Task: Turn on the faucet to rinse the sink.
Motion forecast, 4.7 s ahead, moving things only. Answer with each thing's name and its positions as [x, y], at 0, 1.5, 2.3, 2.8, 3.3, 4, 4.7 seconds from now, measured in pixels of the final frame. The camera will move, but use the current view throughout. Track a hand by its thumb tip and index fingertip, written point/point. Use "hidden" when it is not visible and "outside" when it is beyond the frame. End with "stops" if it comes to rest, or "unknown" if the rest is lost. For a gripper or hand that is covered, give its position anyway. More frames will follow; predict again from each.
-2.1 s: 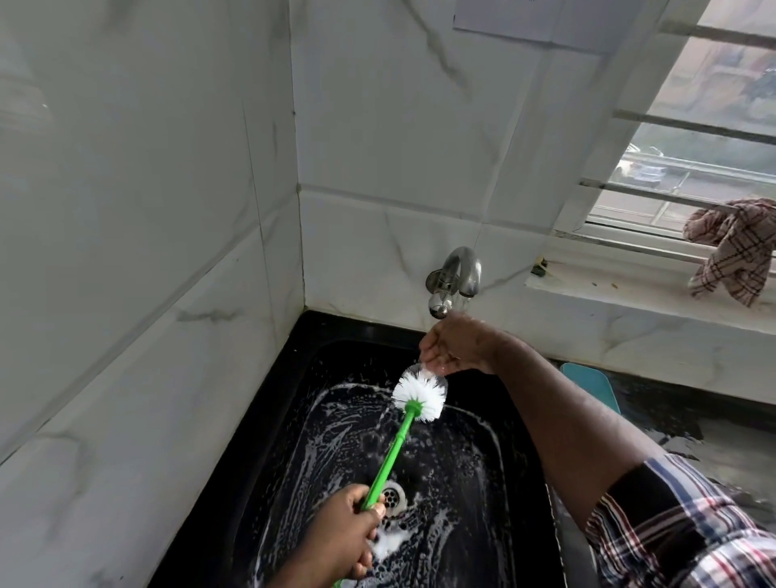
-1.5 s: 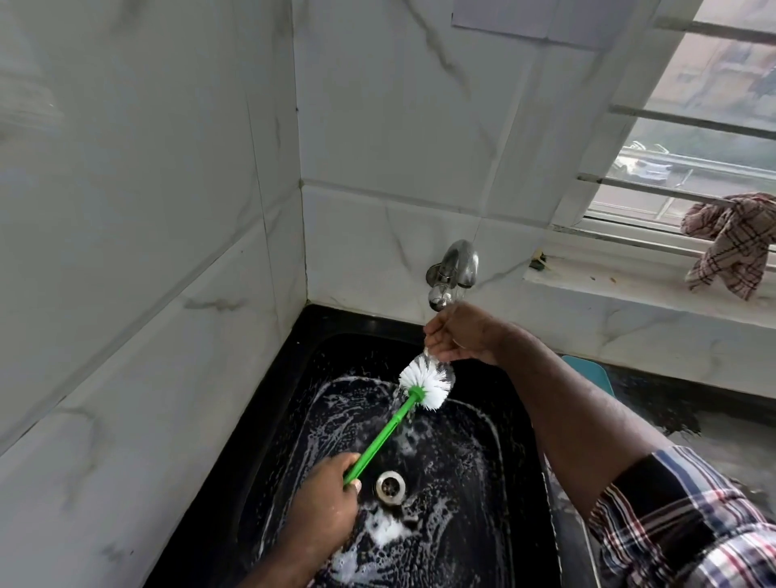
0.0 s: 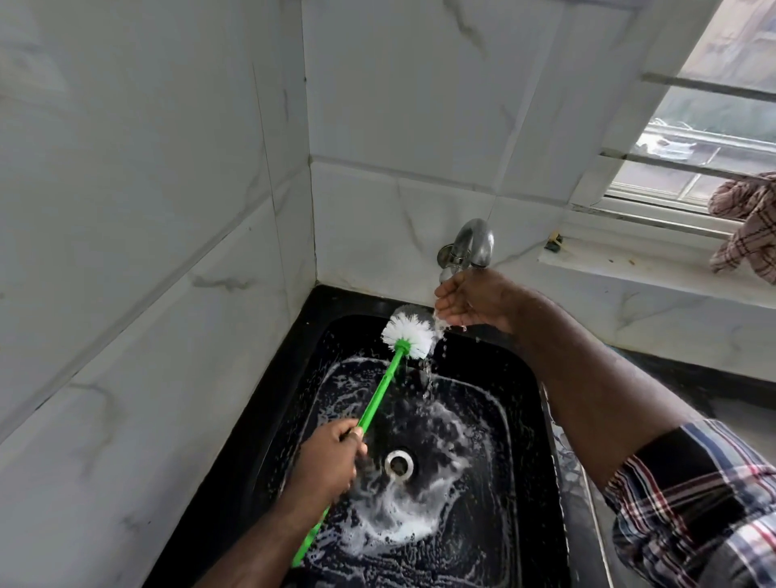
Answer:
green-handled scrub brush with white bristles: [371, 412] [294, 343] [297, 347] [288, 347] [284, 349] [281, 356] [281, 359]
left hand: [356, 430]/[365, 422] [293, 352]/[302, 359] [298, 354]/[306, 362] [287, 357]/[294, 363] [283, 360]/[291, 368] [279, 368]/[286, 371] [278, 372]/[286, 378]
right hand: [457, 286]/[438, 298] [441, 361]/[442, 350] [446, 359]/[443, 349] [441, 346]/[428, 335] [385, 340]/[377, 338] [455, 355]/[455, 343] [426, 357]/[414, 352]

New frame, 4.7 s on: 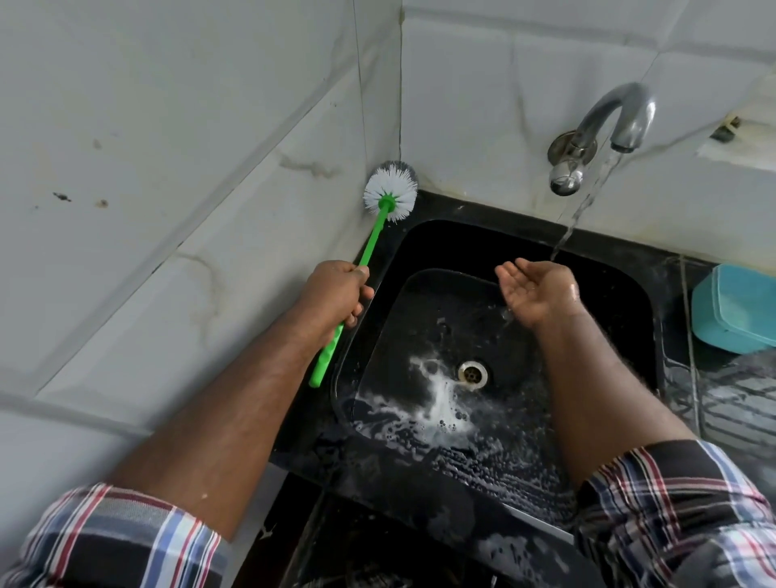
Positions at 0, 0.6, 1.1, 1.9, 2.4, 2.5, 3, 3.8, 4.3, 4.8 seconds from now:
green-handled scrub brush with white bristles: [366, 257] [365, 258] [363, 262] [366, 259] [367, 267] [370, 265] [388, 263] [395, 279] [416, 280] [436, 281]
left hand: [363, 270]/[371, 276] [362, 271]/[370, 279] [362, 274]/[369, 281] [362, 271]/[371, 279] [365, 278]/[372, 285] [369, 277]/[373, 284] [387, 275]/[390, 280] [395, 291]/[399, 295] [414, 289]/[419, 297] [435, 290]/[441, 297]
right hand: [522, 269]/[507, 262] [497, 249]/[495, 239] [522, 273]/[509, 266] [413, 292]/[400, 295] [489, 304]/[476, 297] [525, 262]/[512, 258] [555, 239]/[557, 230] [534, 345]/[516, 347] [562, 250]/[559, 237] [540, 365]/[531, 381]

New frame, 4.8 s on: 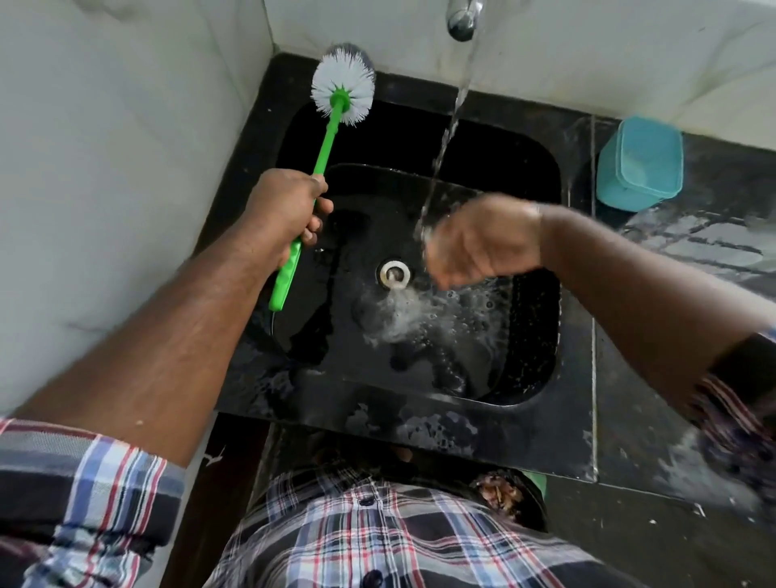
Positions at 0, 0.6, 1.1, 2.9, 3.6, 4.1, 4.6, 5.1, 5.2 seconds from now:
green-handled scrub brush with white bristles: [320, 167] [339, 172] [326, 170] [325, 172] [363, 178] [368, 184] [385, 183] [390, 193] [388, 192]
left hand: [320, 179]/[330, 187] [338, 182]/[345, 192] [326, 178]/[335, 187] [326, 175]/[335, 183] [363, 181]/[372, 189] [368, 187]/[377, 193] [387, 183]/[393, 192] [391, 196]/[400, 202] [389, 195]/[395, 202]
right hand: [441, 249]/[434, 268] [472, 139]/[459, 141] [454, 119]/[451, 104] [457, 108]/[436, 112] [540, 92]/[535, 77] [456, 151]/[449, 140] [466, 121]/[460, 110] [574, 174]/[559, 186] [547, 144]/[530, 149]

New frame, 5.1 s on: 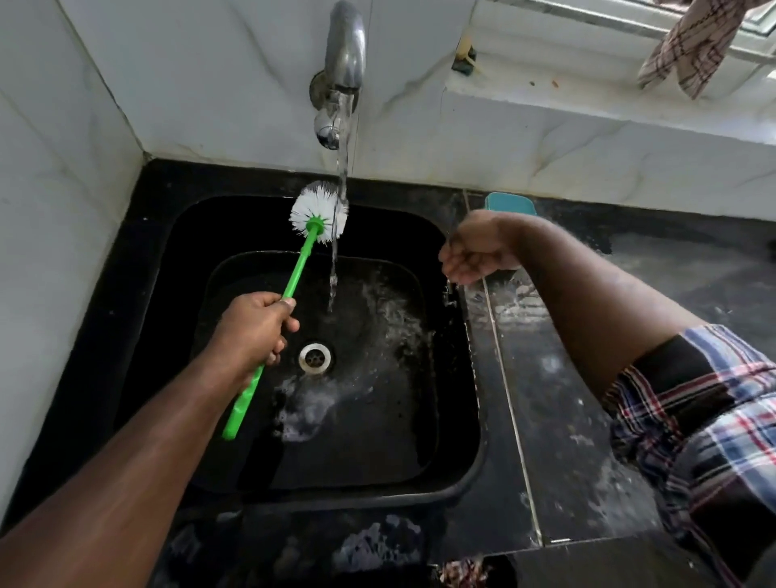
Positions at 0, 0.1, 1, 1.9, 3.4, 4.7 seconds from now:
green-handled scrub brush with white bristles: [287, 295] [285, 294] [282, 305] [296, 312] [281, 335] [249, 339]
left hand: [289, 298]/[299, 302] [286, 297]/[294, 302] [283, 308]/[292, 313] [296, 319]/[305, 323] [282, 340]/[290, 343] [254, 356]/[249, 333]
right hand: [456, 251]/[446, 261] [427, 230]/[414, 234] [384, 202]/[379, 190] [419, 239]/[405, 238] [488, 372]/[481, 387] [321, 195]/[314, 182]

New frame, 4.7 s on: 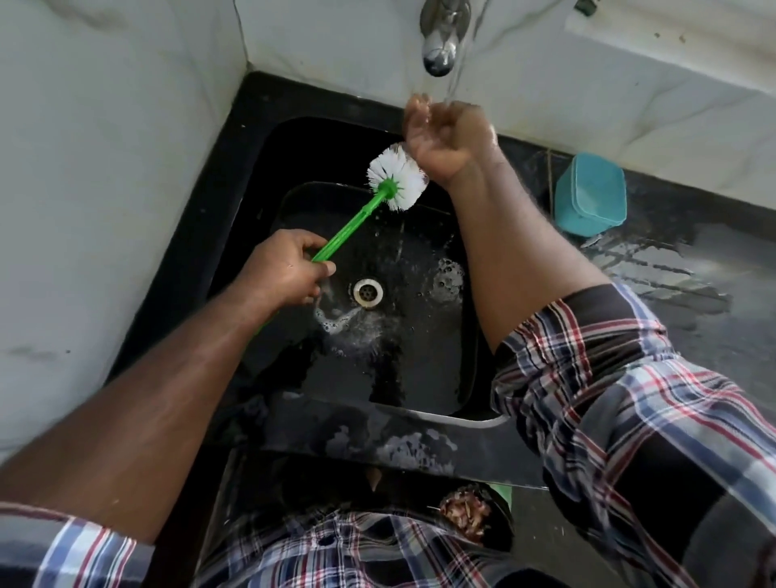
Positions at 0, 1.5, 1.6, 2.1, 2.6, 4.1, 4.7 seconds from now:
green-handled scrub brush with white bristles: [331, 247] [306, 236] [305, 235] [303, 236] [301, 236] [267, 227] [310, 252]
left hand: [334, 263]/[330, 243] [312, 246]/[307, 236] [312, 247]/[307, 234] [309, 245]/[304, 235] [309, 246]/[303, 235] [271, 233]/[274, 232] [302, 267]/[306, 250]
right hand: [422, 118]/[421, 101] [410, 202]/[386, 205] [412, 189]/[389, 184] [403, 171]/[390, 172] [417, 173]/[401, 168] [400, 184]/[385, 190] [419, 144]/[397, 149]

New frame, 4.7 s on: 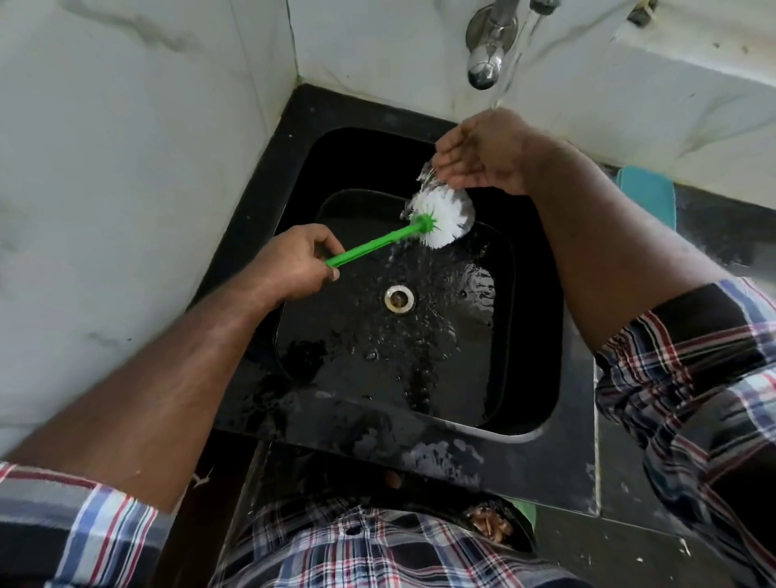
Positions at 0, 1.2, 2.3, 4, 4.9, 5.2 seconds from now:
green-handled scrub brush with white bristles: [348, 257] [332, 203] [335, 204] [279, 134] [302, 169] [311, 179]
left hand: [340, 271]/[345, 255] [331, 207]/[332, 213] [339, 210]/[338, 211] [284, 143]/[282, 145] [306, 181]/[303, 178] [315, 190]/[313, 188]
right hand: [459, 155]/[437, 160] [456, 141]/[439, 144] [504, 188]/[493, 184] [487, 206]/[495, 198] [475, 143]/[473, 131] [441, 262]/[425, 277]

